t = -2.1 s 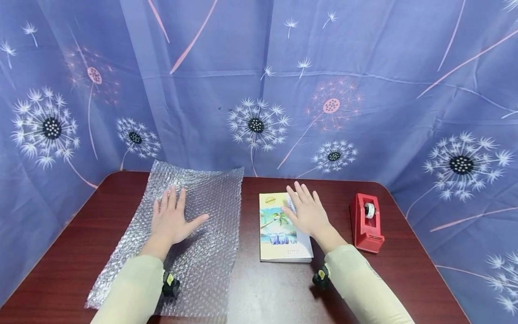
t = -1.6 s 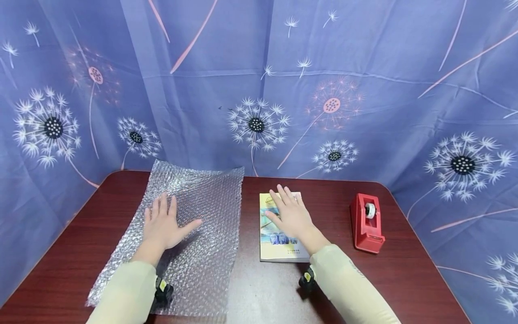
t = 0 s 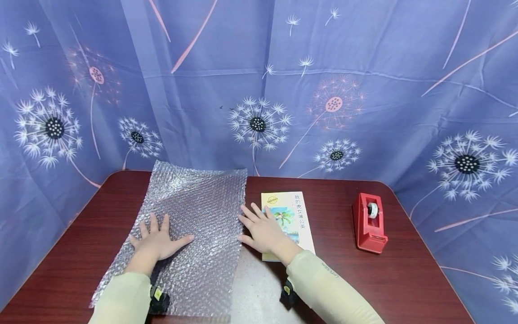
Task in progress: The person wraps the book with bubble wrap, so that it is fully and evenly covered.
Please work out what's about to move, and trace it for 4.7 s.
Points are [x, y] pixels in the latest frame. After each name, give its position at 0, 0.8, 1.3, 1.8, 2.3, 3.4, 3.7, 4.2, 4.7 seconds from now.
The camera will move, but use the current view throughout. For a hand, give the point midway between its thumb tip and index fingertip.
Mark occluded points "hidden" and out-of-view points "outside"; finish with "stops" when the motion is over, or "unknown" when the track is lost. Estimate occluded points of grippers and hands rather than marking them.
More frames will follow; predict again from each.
clear bubble wrap sheet: [187, 239] [188, 238] [188, 236] [189, 236] [190, 235] [192, 231] stops
left hand: [180, 225] [181, 224] [183, 222] [183, 221] [185, 219] [187, 217] [187, 216] unknown
right hand: [240, 226] [241, 231] [240, 232] [240, 234] [241, 238] [239, 241] [240, 241] [240, 241] [242, 237]

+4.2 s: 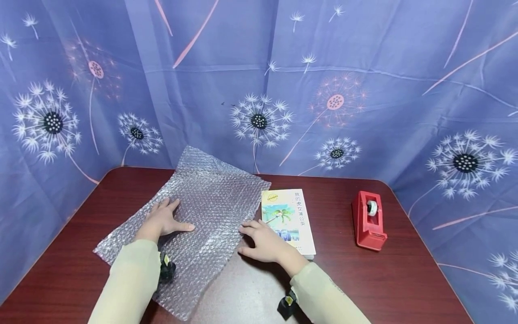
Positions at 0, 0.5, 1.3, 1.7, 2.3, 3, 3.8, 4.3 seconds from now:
right hand: [241, 239] [243, 234] [256, 226] [264, 226] [283, 223] [297, 220] [302, 216] [305, 216]

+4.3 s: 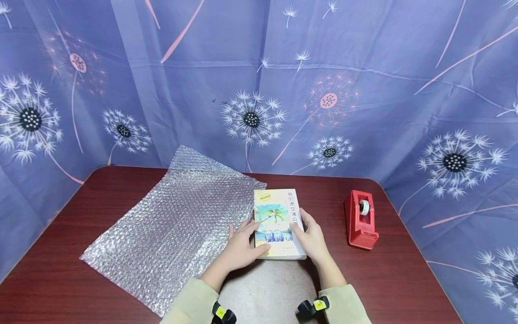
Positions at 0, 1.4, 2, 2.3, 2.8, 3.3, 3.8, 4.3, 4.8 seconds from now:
paperback book with palm tree cover: [278, 223] [282, 219] [282, 216] [280, 214] [277, 211] [279, 211] [276, 212] [275, 214] [271, 215]
left hand: [268, 233] [271, 233] [271, 233] [267, 226] [259, 219] [257, 219] [253, 216] [252, 216] [248, 215]

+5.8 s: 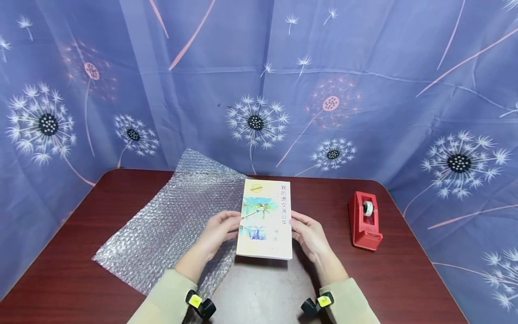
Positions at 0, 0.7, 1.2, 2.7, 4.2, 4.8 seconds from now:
paperback book with palm tree cover: [265, 218] [259, 220] [252, 218] [232, 218] [209, 218] [202, 218]
left hand: [244, 216] [236, 217] [226, 215] [203, 213] [186, 215] [184, 219]
right hand: [291, 217] [284, 217] [277, 216] [257, 215] [234, 214] [226, 214]

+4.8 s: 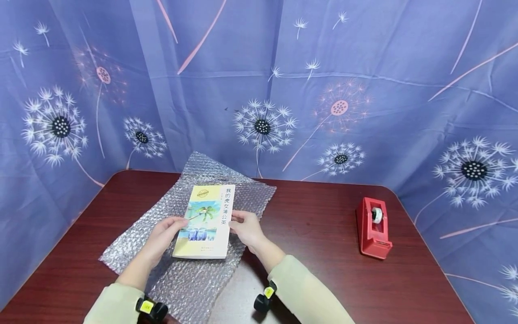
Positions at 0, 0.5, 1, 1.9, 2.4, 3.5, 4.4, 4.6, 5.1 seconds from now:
clear bubble wrap sheet: [198, 234] [198, 234] [198, 234] [198, 234] [198, 234] hidden [213, 231] [216, 232] [226, 231]
paperback book with palm tree cover: [207, 221] [202, 222] [202, 221] [203, 220] [202, 220] hidden [216, 221] [220, 222] [229, 221]
left hand: [189, 221] [188, 222] [186, 218] [195, 233] [188, 228] unknown
right hand: [231, 217] [226, 221] [222, 227] [220, 235] [218, 229] unknown

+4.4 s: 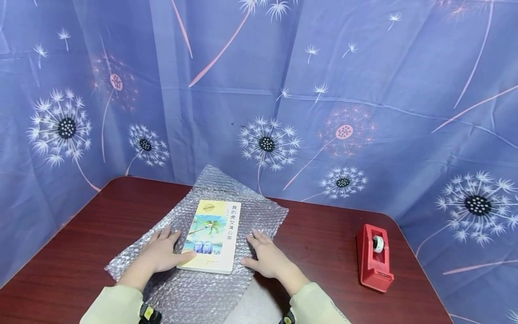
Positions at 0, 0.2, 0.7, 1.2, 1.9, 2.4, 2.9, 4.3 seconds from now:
clear bubble wrap sheet: [208, 246] [212, 247] [221, 247] [231, 246] [244, 246] [251, 246] [260, 246] [262, 245]
paperback book with palm tree cover: [212, 235] [216, 236] [226, 236] [235, 235] [248, 234] [255, 235] [264, 234] [267, 233]
left hand: [189, 242] [193, 241] [204, 242] [213, 242] [225, 244] [232, 243] [242, 241] [246, 241]

